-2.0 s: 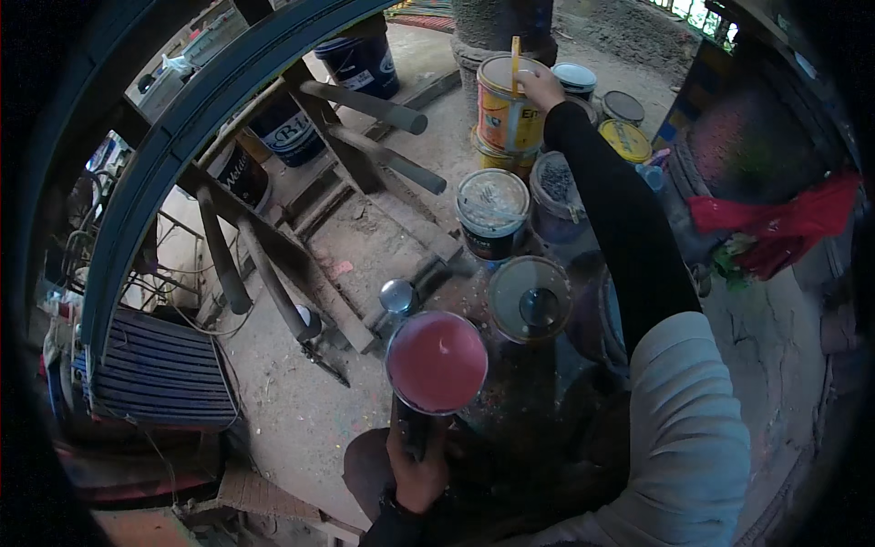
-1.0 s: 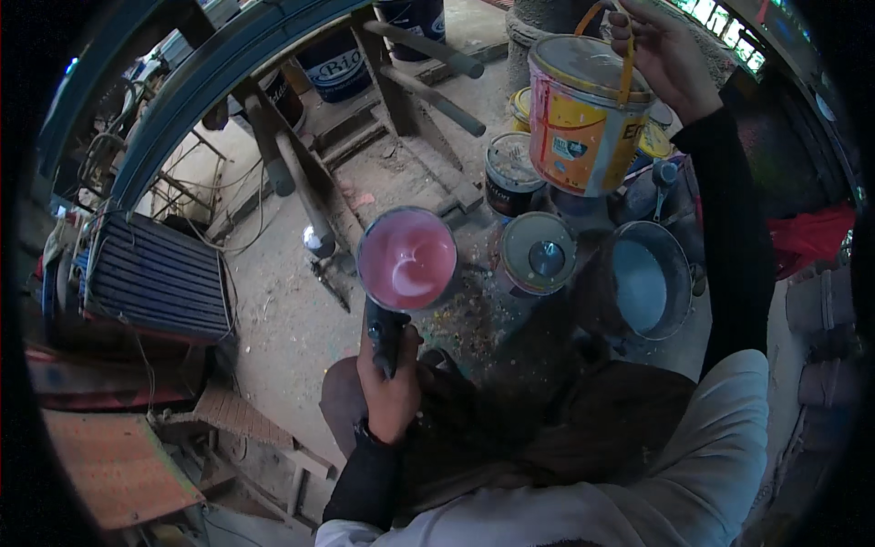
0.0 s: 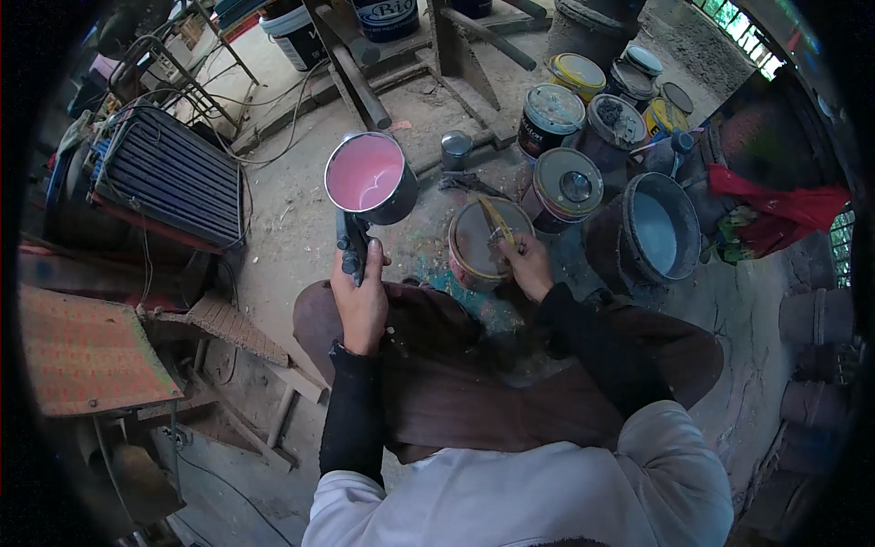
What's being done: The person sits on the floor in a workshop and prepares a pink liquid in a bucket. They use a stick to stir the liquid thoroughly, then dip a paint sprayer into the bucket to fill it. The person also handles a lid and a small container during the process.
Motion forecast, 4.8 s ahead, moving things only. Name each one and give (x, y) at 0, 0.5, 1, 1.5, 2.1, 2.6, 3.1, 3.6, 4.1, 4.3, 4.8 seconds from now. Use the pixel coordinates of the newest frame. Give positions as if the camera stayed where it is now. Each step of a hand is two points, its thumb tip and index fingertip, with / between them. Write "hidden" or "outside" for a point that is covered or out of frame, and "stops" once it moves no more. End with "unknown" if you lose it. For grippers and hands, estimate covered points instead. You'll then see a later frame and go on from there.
paint spray gun with metal cup: (366, 198) (374, 179) (377, 196) (370, 202) (513, 149) hidden hidden hidden hidden (586, 179) (527, 179)
left hand: (376, 243)/(377, 243) (379, 220)/(379, 218) (387, 233)/(386, 233) (377, 234)/(374, 242) (490, 203)/(475, 212) (534, 210)/(527, 206) (549, 225)/(547, 219) (577, 229)/(572, 224) (585, 229)/(576, 223) (575, 227)/(562, 222) (520, 219)/(516, 214)
right hand: (500, 243)/(502, 247) (539, 242)/(538, 228) (528, 242)/(531, 241) (515, 236)/(515, 237) (622, 253)/(627, 252) (712, 296)/(709, 301) (700, 293)/(699, 300) (700, 290)/(698, 296) (695, 299)/(701, 295) (698, 306)/(703, 302) (649, 264)/(651, 265)

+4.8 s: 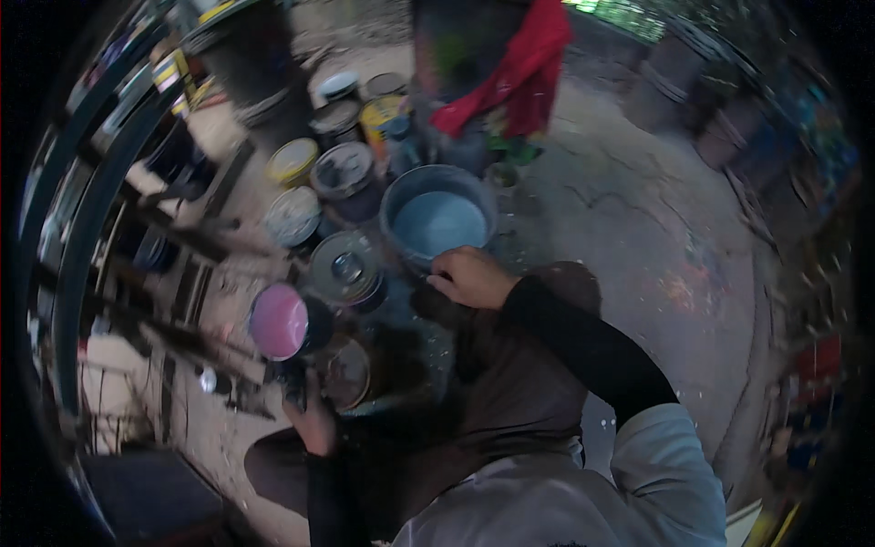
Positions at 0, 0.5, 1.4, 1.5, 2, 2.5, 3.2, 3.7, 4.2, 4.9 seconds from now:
paint spray gun with metal cup: (286, 339) (248, 407) (284, 409) (290, 402) (288, 384) (302, 380) (310, 388) (299, 385) (287, 390) (294, 385)
round gray-brown bucket lid: (340, 373) (338, 374) (400, 318) (424, 318) (444, 336) (431, 346) (409, 370) stops
left hand: (306, 372)/(306, 366) (274, 430)/(273, 425) (284, 437)/(255, 419) (287, 432)/(258, 406) (283, 411)/(267, 371) (288, 409)/(274, 371) (304, 419)/(284, 385) (290, 425)/(266, 398) (280, 434)/(253, 410) (287, 426)/(267, 408)
right hand: (434, 282)/(440, 277) (361, 345)/(365, 338) (413, 276)/(422, 264) (431, 275)/(436, 260) (456, 311)/(467, 299) (438, 344)/(440, 332) (339, 398)/(302, 359) (320, 392)/(281, 344) (308, 402)/(266, 348) (315, 395)/(275, 348)

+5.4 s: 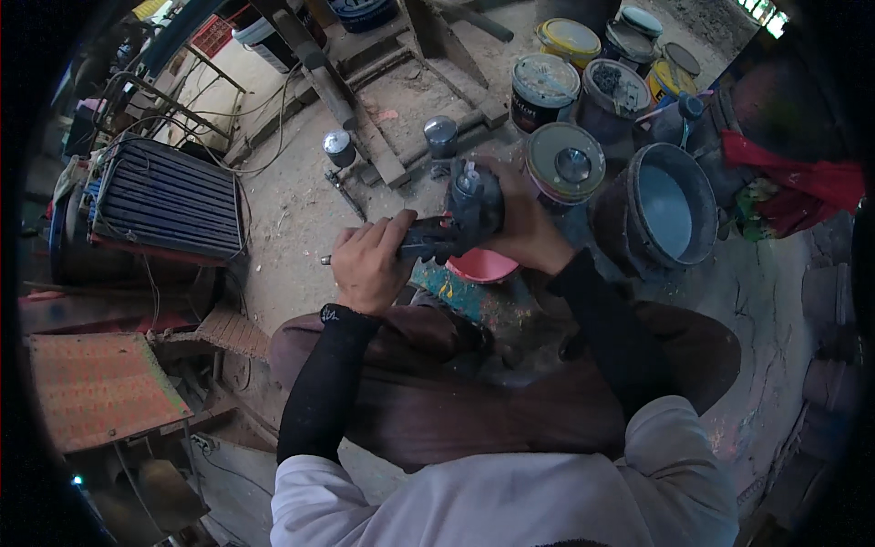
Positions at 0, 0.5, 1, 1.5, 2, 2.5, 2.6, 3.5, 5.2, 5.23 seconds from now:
paint spray gun with metal cup: (463, 216) (467, 220) (459, 203) (464, 204) (469, 203) (452, 191) (445, 192) (456, 214) stops
left hand: (409, 244)/(412, 212) (416, 254)/(417, 225) (397, 250)/(395, 221) (404, 245)/(407, 202) (408, 238)/(420, 192) (396, 240)/(392, 185) (392, 245)/(385, 192) (403, 251)/(404, 220) (403, 252)/(402, 205) (405, 252)/(402, 204)
right hand: (467, 238)/(479, 159) (476, 243)/(480, 170) (472, 228)/(473, 136) (473, 233)/(476, 151) (477, 226)/(479, 154) (471, 220)/(470, 137) (465, 217)/(462, 127) (470, 226)/(466, 160) stops

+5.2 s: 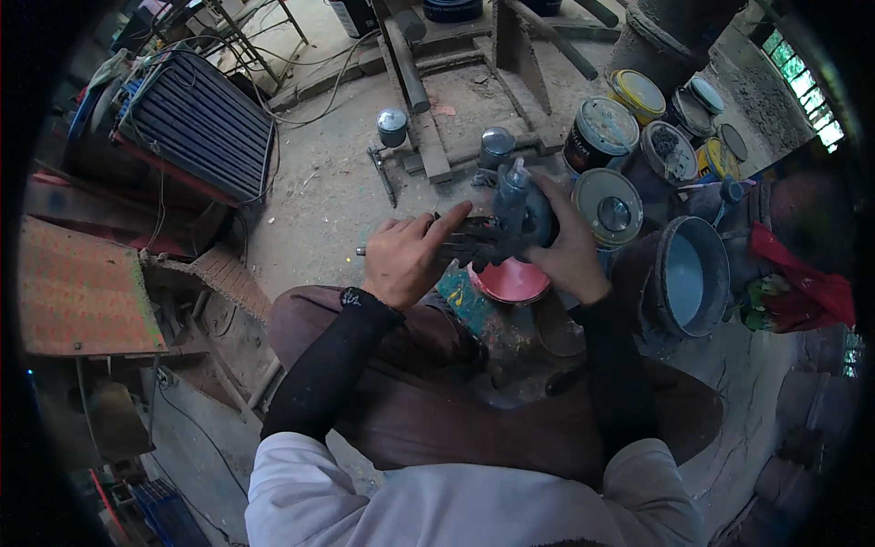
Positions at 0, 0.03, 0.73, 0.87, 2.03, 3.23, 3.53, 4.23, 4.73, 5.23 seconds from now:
paint spray gun with metal cup: (509, 226) (510, 225) (503, 232) (506, 234) (496, 227) (489, 234) (488, 234) (486, 241) (491, 238) (491, 234)
left hand: (445, 250)/(463, 204) (447, 251)/(463, 204) (446, 265)/(474, 218) (450, 267)/(476, 221) (469, 272)/(462, 202) (467, 269)/(466, 224) (468, 271)/(466, 227) (475, 280)/(468, 231) (476, 280)/(475, 218) (475, 275)/(473, 212)
right hand: (523, 246)/(533, 176) (522, 247)/(532, 177) (510, 252)/(526, 187) (508, 258)/(523, 192) (498, 247)/(519, 187) (490, 253)/(515, 195) (490, 255)/(514, 196) (494, 266)/(512, 207) (498, 262)/(515, 206) (497, 256)/(519, 200)

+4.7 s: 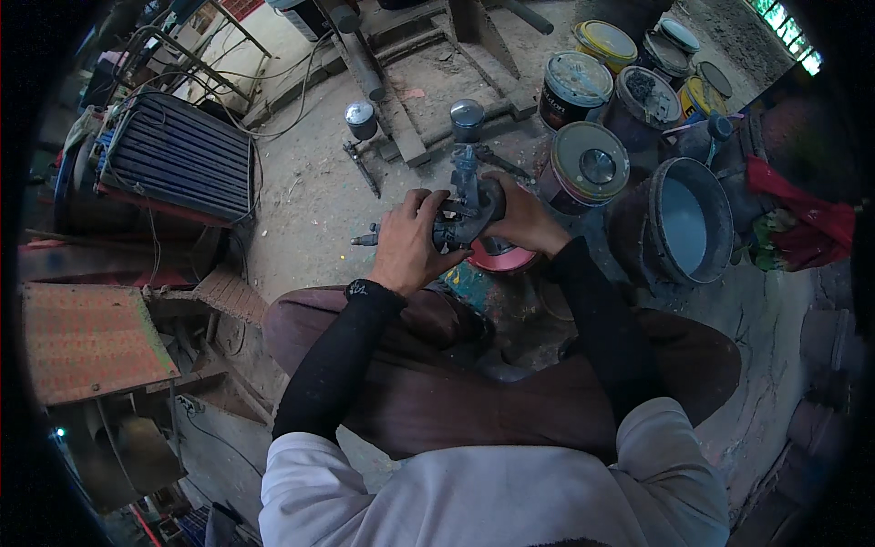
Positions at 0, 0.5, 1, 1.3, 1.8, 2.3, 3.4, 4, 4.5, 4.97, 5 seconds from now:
paint spray gun with metal cup: (466, 209) (465, 205) (463, 183) (477, 213) (479, 216) (474, 212) (461, 187) (453, 157) (458, 166) (451, 171) (450, 170)
left hand: (458, 254)/(444, 192) (457, 250)/(441, 187) (445, 235)/(425, 175) (443, 246)/(445, 193) (457, 248)/(453, 195) (460, 241)/(448, 193) (453, 236)/(422, 191) (446, 215)/(402, 168) (452, 221)/(409, 174) stops
right hand: (478, 233)/(487, 174) (476, 227)/(489, 167) (619, 180)/(615, 126) (664, 206)/(663, 164) (689, 187)/(689, 141) (696, 173)/(697, 127) (700, 185)/(702, 138) stops

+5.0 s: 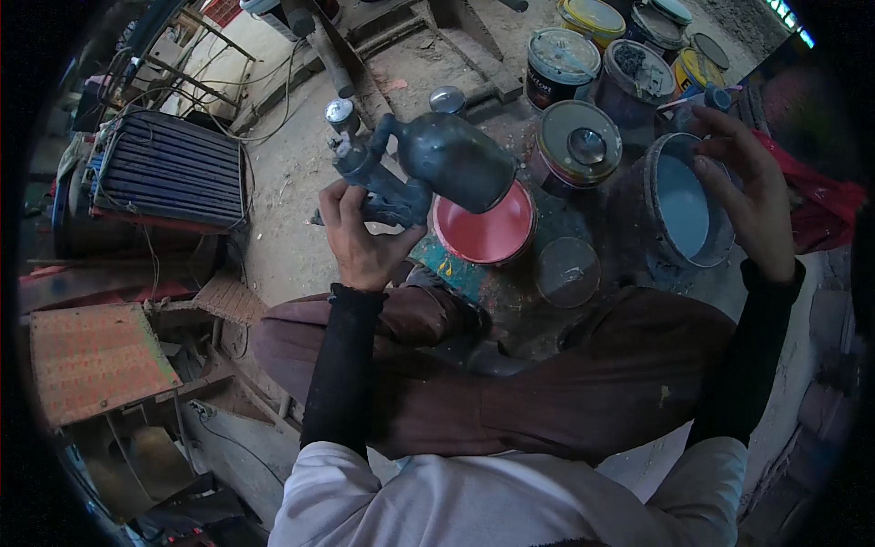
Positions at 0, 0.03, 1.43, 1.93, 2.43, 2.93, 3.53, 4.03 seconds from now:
paint spray gun with metal cup: (417, 167) (416, 166) (427, 202) (416, 177) (434, 180) (443, 188) (424, 180) (433, 192)
left hand: (420, 218)/(366, 179) (422, 218)/(369, 181) (419, 254)/(397, 207) (387, 233)/(353, 184) (416, 231)/(386, 185) (428, 232)/(401, 186) (429, 225)/(391, 192) (420, 231)/(397, 191)
right hand: (698, 165)/(696, 112) (698, 165)/(695, 112) (677, 170)/(673, 126) (680, 165)/(675, 122) (691, 163)/(688, 119) (694, 157)/(691, 113) (694, 161)/(692, 119) (686, 164)/(684, 118)

